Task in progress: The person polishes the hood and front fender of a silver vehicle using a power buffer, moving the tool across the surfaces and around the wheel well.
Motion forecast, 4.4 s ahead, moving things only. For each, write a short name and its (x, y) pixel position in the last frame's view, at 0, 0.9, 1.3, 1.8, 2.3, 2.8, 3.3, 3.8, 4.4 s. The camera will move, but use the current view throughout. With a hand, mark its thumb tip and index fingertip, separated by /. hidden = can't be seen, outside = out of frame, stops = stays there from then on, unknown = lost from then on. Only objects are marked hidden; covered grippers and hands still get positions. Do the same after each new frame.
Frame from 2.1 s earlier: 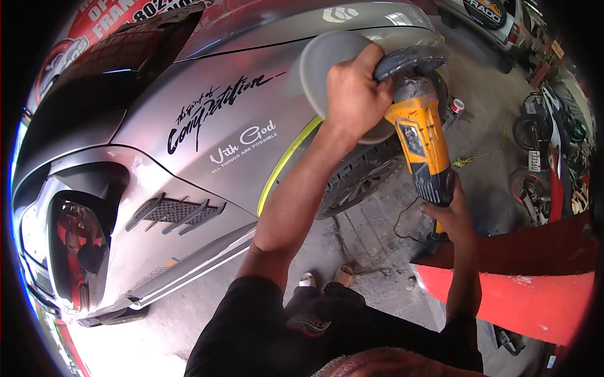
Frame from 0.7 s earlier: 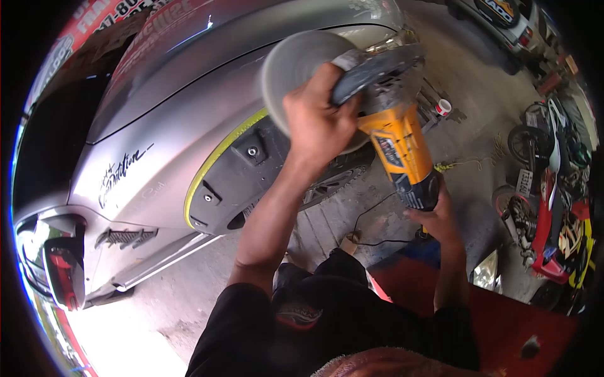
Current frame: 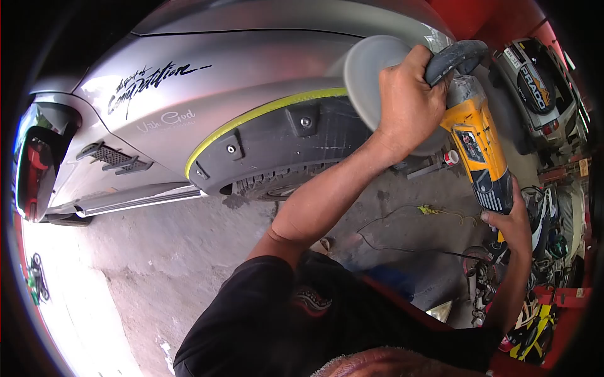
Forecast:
yellow and gray power buffer: (458, 108) (320, 56) (408, 67) (178, 78) (409, 75) (425, 79) (141, 109) (397, 92) (484, 130)
left hand: (447, 75)/(435, 73) (207, 30)/(182, 43) (355, 18)/(329, 18) (94, 60)/(95, 50) (383, 25)/(364, 13) (407, 33)/(386, 28) (76, 141)/(66, 134) (369, 62)/(338, 55) (496, 113)/(494, 106)
right hand: (488, 219)/(501, 174) (463, 212)/(470, 113) (485, 232)/(503, 152) (397, 160)/(403, 61) (486, 186)/(490, 121) (492, 201)/(498, 136) (282, 177)/(282, 105) (423, 211)/(441, 150) (476, 207)/(485, 182)

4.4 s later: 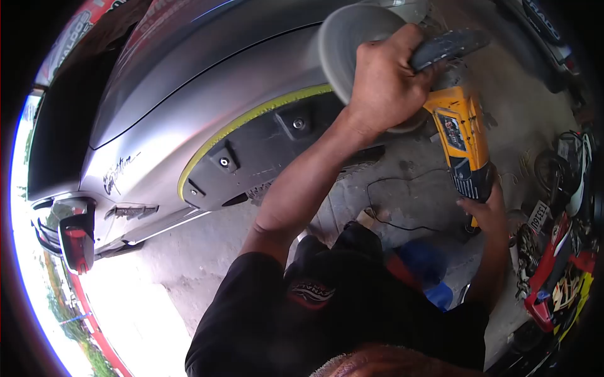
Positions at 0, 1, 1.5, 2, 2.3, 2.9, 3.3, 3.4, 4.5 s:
yellow and gray power buffer: (442, 94) (335, 133) (458, 100) (462, 95) (400, 105) (307, 163) (368, 157) (391, 150) (421, 121)
left hand: (434, 66)/(423, 55) (288, 159)/(263, 153) (459, 76)/(452, 67) (465, 78)/(464, 64) (384, 120)/(371, 103) (268, 212)/(238, 212) (354, 194)/(326, 184) (384, 178)/(357, 165) (422, 136)/(413, 125)
right hand: (459, 205)/(478, 162) (402, 228)/(418, 169) (450, 199)/(467, 160) (457, 192)/(475, 156) (435, 209)/(452, 160) (399, 227)/(404, 171) (433, 232)/(445, 179) (444, 231)/(458, 177) (449, 219)/(466, 175)

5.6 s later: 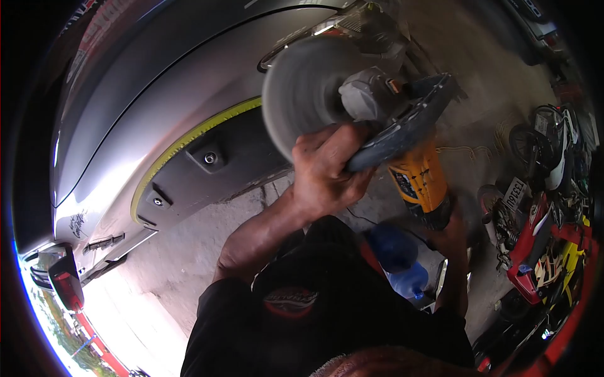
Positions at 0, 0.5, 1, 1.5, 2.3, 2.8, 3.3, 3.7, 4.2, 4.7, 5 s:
yellow and gray power buffer: (387, 127) (390, 122) (287, 185) (332, 169) (412, 144) (419, 138) (424, 146) (425, 146) (412, 146) (410, 140) (393, 141)
left hand: (370, 153)/(368, 139) (374, 152)/(371, 141) (248, 251)/(226, 238) (305, 211)/(299, 202) (416, 145)/(423, 133) (426, 131)/(431, 121) (431, 131)/(435, 119) (432, 133)/(434, 123) (420, 144)/(425, 135) (419, 138)/(422, 127) (396, 154)/(400, 141)
right hand: (418, 227)/(441, 185) (422, 222)/(444, 178) (386, 247)/(397, 186) (397, 242)/(411, 187) (419, 211)/(427, 194) (414, 215)/(427, 186) (412, 216)/(424, 189) (414, 216)/(423, 190) (409, 221)/(419, 191) (410, 217)/(426, 187) (405, 221)/(422, 187)

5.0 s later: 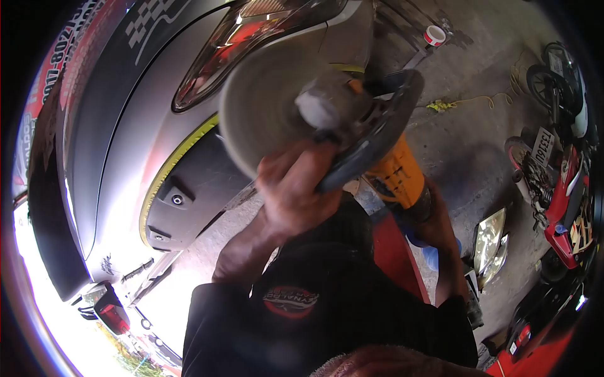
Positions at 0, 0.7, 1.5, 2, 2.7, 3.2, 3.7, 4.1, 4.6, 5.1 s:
yellow and gray power buffer: (354, 132) (405, 125) (281, 189) (353, 142) (388, 122) (261, 198) (174, 283) (158, 289) (156, 270) (159, 263)
left hand: (337, 162)/(330, 149) (394, 121)/(387, 101) (246, 253)/(215, 248) (321, 197)/(317, 165) (385, 139)/(373, 115) (219, 268)/(192, 270) (170, 319)/(154, 313) (161, 328)/(146, 325) (164, 318)/(154, 322) (126, 287)/(121, 296)
right hand: (399, 217)/(416, 173) (438, 214)/(449, 170) (393, 261)/(405, 189) (416, 241)/(431, 182) (429, 225)/(443, 179) (364, 281)/(398, 229) (254, 329)/(246, 306) (224, 306)/(215, 279) (188, 286)/(192, 265) (185, 269)/(201, 243)

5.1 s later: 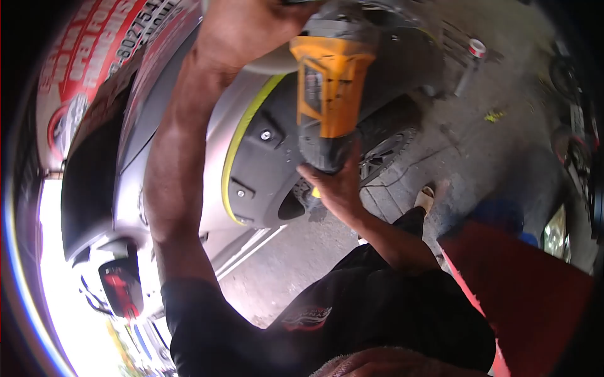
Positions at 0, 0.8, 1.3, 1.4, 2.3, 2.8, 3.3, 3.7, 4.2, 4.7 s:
yellow and gray power buffer: (330, 57) (179, 249) (181, 220) (183, 199) (120, 183) (116, 226) (111, 249) (96, 251) (108, 244) (121, 251)
left hand: (309, 1)/outside (155, 276)/(148, 276) (148, 245)/(139, 246) (150, 223)/(139, 223) (98, 212)/(100, 218) (108, 258)/(106, 261) (116, 275)/(112, 279) (95, 272)/(97, 275) (115, 274)/(108, 276) (125, 273)/(125, 276)
right hand: (301, 169)/(338, 132) (263, 280)/(252, 243) (281, 277)/(280, 227) (296, 267)/(299, 213) (224, 239)/(175, 150) (185, 268)/(131, 209) (161, 281)/(114, 236) (132, 261)/(94, 225) (154, 263)/(110, 227) (177, 268)/(138, 238)

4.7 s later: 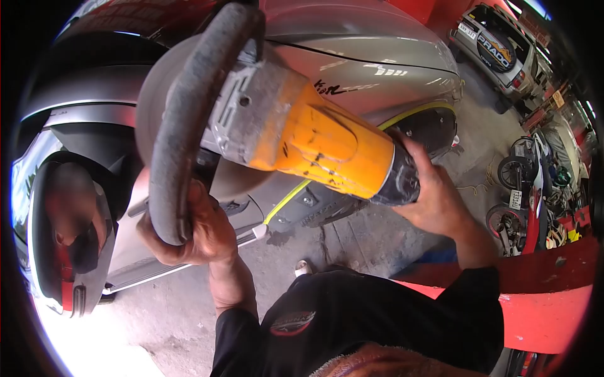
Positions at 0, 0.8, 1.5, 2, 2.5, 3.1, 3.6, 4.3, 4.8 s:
yellow and gray power buffer: (260, 123) (348, 161) (277, 222) (389, 164) (306, 191) (405, 143) (280, 223) (407, 162) (296, 216)
left hand: (192, 182)/(160, 194) (299, 202)/(275, 197) (251, 278)/(223, 256) (356, 170)/(348, 164) (271, 263)/(233, 228) (375, 148)/(369, 138) (250, 272)/(228, 260) (395, 170)/(392, 162) (268, 269)/(260, 246)
right hand: (389, 194)/(396, 129) (412, 239)/(430, 189) (340, 290)/(362, 245) (409, 273)/(436, 232) (372, 284)/(399, 230) (419, 260)/(449, 222) (347, 297)/(371, 249) (402, 262)/(426, 228) (305, 293)/(334, 265)

